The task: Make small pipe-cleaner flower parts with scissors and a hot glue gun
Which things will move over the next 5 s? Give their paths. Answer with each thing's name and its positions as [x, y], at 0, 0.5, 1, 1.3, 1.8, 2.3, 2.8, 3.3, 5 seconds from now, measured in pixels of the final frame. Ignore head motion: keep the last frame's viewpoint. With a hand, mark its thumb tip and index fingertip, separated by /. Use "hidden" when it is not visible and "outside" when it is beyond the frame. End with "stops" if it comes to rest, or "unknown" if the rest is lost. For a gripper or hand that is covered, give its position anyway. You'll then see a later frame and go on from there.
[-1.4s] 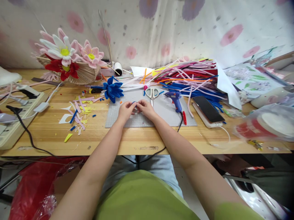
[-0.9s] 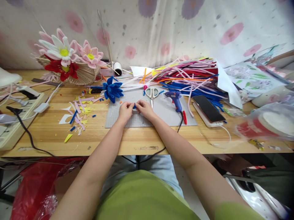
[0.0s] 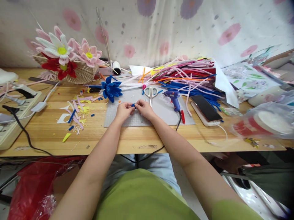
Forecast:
blue pipe-cleaner coil: [133, 106] [133, 105] [134, 106] [135, 105] [139, 103] [137, 104] [137, 104] [134, 103] [134, 97]
large white paper sheet: [226, 86] [226, 86] [226, 86] [226, 86] [226, 86] [226, 86] [226, 86] [226, 86] outside
left hand: [137, 107]/[134, 105] [135, 104]/[132, 105] [135, 104]/[134, 106] [136, 105]/[134, 107] [133, 104]/[133, 106] [135, 104]/[135, 104] [134, 101]/[131, 102] [132, 102]/[131, 99] [136, 98]/[131, 92]
right hand: [134, 104]/[136, 107] [135, 100]/[136, 105] [135, 104]/[136, 106] [136, 102]/[137, 105] [137, 99]/[140, 101] [135, 100]/[139, 102] [136, 99]/[139, 102] [137, 98]/[138, 102] [233, 53]/[246, 37]

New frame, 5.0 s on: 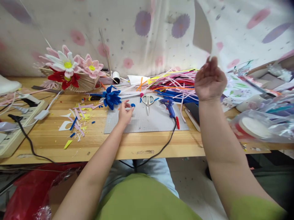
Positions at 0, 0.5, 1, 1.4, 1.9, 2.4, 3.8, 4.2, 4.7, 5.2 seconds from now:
large white paper sheet: [203, 29] [115, 120] [106, 111] [100, 117] [92, 115] [106, 120] [116, 124] [118, 129] [94, 115] [120, 94]
white-handled scissors: [148, 103] [148, 103] [148, 103] [146, 102] [141, 105] [140, 111] [138, 107] [138, 107] [139, 116] [142, 115]
right hand: [214, 70]/[222, 60] [143, 100]/[140, 102] [139, 109]/[135, 110] [148, 101]/[147, 102] [147, 104]/[145, 100] [138, 114]/[141, 117] [133, 108]/[139, 114] [133, 108]/[138, 113] [139, 120]/[142, 118] [140, 96]/[142, 102]

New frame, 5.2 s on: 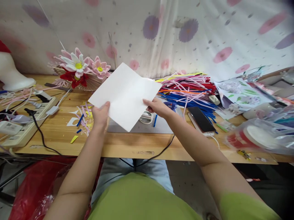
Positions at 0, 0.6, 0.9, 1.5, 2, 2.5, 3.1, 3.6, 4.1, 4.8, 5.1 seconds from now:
large white paper sheet: [125, 96] [223, 77] [219, 83] [225, 92] stops
white-handled scissors: [146, 117] [146, 117] [146, 117] [138, 116] [150, 110] [145, 113] [144, 113] [148, 112] [150, 110] [151, 104] [144, 111]
small plain white paper piece: [139, 107] [140, 107] [141, 107] [124, 97] [120, 104] [130, 108] [131, 113] hidden hidden [79, 105] [79, 105]
small white paper square: hidden hidden hidden hidden hidden hidden hidden [137, 114] [137, 114] [133, 112] [128, 106]
left hand: [109, 100]/[105, 97] [139, 110]/[138, 106] [139, 111]/[138, 103] [126, 100]/[126, 98] [121, 112]/[120, 109] [130, 115]/[128, 112] [132, 117]/[130, 115] unknown
right hand: [143, 98]/[146, 104] [228, 84]/[226, 84] [219, 84]/[218, 83] [147, 120]/[145, 117] [147, 115]/[149, 114] [141, 117]/[145, 118] [140, 118]/[146, 118] [145, 116]/[150, 116] [148, 112]/[152, 112] [150, 108]/[153, 107] [139, 112]/[144, 114]

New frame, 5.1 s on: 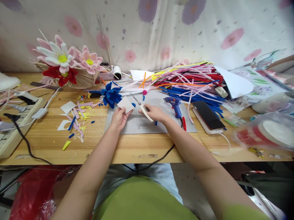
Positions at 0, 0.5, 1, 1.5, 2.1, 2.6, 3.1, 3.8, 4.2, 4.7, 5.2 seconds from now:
white-handled scissors: [143, 109] [148, 112] [149, 112] [149, 113] [150, 114] [149, 114] [147, 114] [149, 114] [148, 114] [147, 113] [149, 114]
small white paper square: [125, 105] [132, 108] [132, 109] [130, 111] [134, 115] [128, 114] [131, 110] [127, 111] [128, 109] [130, 107] [133, 109]
left hand: [125, 106]/[125, 104] [131, 111]/[131, 109] [131, 111]/[130, 110] [130, 112]/[127, 111] [134, 115]/[131, 113] [126, 110]/[124, 110] [135, 112]/[130, 110] [130, 112]/[123, 109] [130, 110]/[126, 111] [136, 110]/[128, 109] [132, 112]/[124, 109]
right hand: [138, 111]/[144, 112] [141, 112]/[148, 118] [144, 115]/[150, 118] [145, 118]/[150, 119] [146, 120]/[149, 120] [146, 121]/[152, 120] [144, 119]/[148, 119] [145, 120]/[151, 119] [144, 121]/[150, 119] [143, 119]/[146, 118] [145, 120]/[150, 119]

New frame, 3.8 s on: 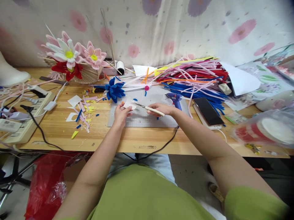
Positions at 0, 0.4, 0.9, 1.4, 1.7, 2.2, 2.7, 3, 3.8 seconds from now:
small white paper square: [130, 105] [130, 103] [132, 101] [134, 104] [136, 104] [138, 108] [138, 108] [136, 109] [134, 103]
left hand: [131, 107]/[125, 104] [132, 105]/[128, 105] [137, 105]/[130, 104] [134, 106]/[126, 104] [132, 106]/[124, 104] [135, 106]/[126, 103] [133, 107]/[125, 103] [131, 106]/[123, 103] [126, 108]/[118, 104]

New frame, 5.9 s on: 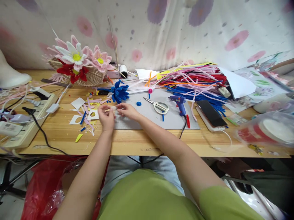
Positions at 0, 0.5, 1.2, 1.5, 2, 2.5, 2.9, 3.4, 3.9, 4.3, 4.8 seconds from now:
blue pipe-cleaner flower: [119, 92] [119, 92] [119, 92] [119, 92] [119, 92] [119, 92] [119, 91] [101, 88] [87, 83] [94, 87] [95, 87]
small white paper disc: [113, 109] [128, 110] hidden hidden hidden hidden [147, 107] stops
left hand: [111, 108]/[106, 107] [132, 111]/[131, 106] [138, 106]/[131, 113] [139, 108]/[134, 112] [144, 110]/[138, 107] [140, 102]/[135, 96] [121, 96]/[110, 88] [102, 90]/[96, 88] [90, 87]/[82, 85] [95, 90]/[88, 88] [97, 90]/[90, 87]
right hand: [116, 111]/[116, 108] [137, 107]/[137, 106] [147, 106]/[146, 102] [144, 105]/[144, 102] [140, 111]/[141, 112] [141, 100]/[143, 101] [143, 92]/[139, 84] [144, 82]/[141, 79] [141, 85]/[139, 80] [140, 88]/[139, 88] [137, 89]/[134, 85]

